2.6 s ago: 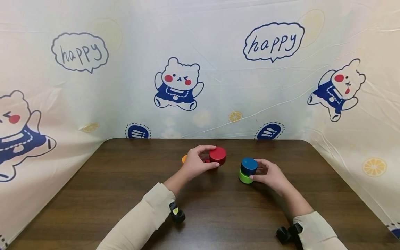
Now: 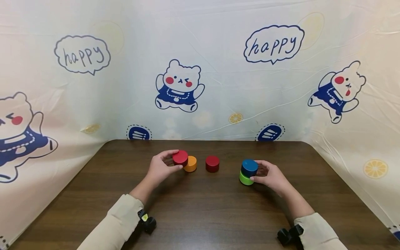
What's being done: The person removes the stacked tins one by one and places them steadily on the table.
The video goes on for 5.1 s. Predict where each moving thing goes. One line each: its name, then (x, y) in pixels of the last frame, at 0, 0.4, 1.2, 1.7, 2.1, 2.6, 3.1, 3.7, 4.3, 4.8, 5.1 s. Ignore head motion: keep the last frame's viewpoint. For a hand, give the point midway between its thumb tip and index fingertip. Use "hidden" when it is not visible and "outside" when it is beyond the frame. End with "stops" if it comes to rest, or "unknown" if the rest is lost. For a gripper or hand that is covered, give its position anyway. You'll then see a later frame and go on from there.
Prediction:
red round tin: (181, 158) (176, 158) (168, 160) (168, 164) stops
left hand: (174, 159) (170, 158) (162, 160) (161, 164) (161, 163) (164, 156) (169, 153) (178, 153) (189, 155) (199, 156) (205, 157)

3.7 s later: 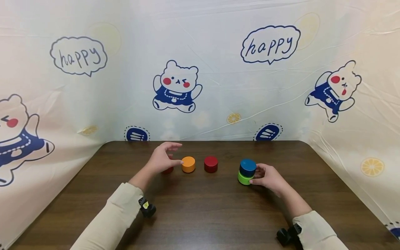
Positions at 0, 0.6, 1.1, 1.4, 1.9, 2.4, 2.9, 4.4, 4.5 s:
left hand: (176, 154) (187, 155) (197, 156) (203, 157) (214, 160) (225, 161) (234, 164) (240, 168) (240, 168)

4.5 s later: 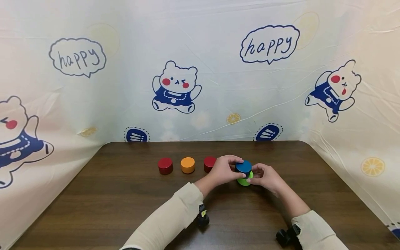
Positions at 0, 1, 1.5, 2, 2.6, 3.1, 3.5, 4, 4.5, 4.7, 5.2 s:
blue round tin: (243, 169) (235, 171) (229, 170) (222, 167) (211, 165) (203, 164) (197, 165) (189, 165) (181, 165) (177, 165) (170, 164)
left hand: (239, 168) (231, 170) (224, 170) (217, 167) (206, 163) (197, 164) (191, 164) (184, 164) (175, 164) (172, 165) (165, 164)

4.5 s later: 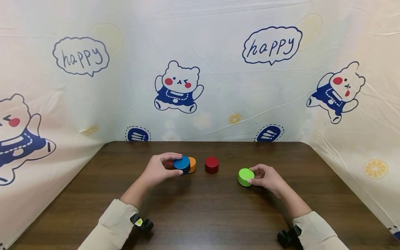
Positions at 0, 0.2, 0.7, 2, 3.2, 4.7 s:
blue round tin: (182, 165) (179, 165) (171, 164) (154, 160) (148, 162) (146, 165)
left hand: (177, 164) (174, 164) (166, 163) (148, 159) (142, 161) (139, 162)

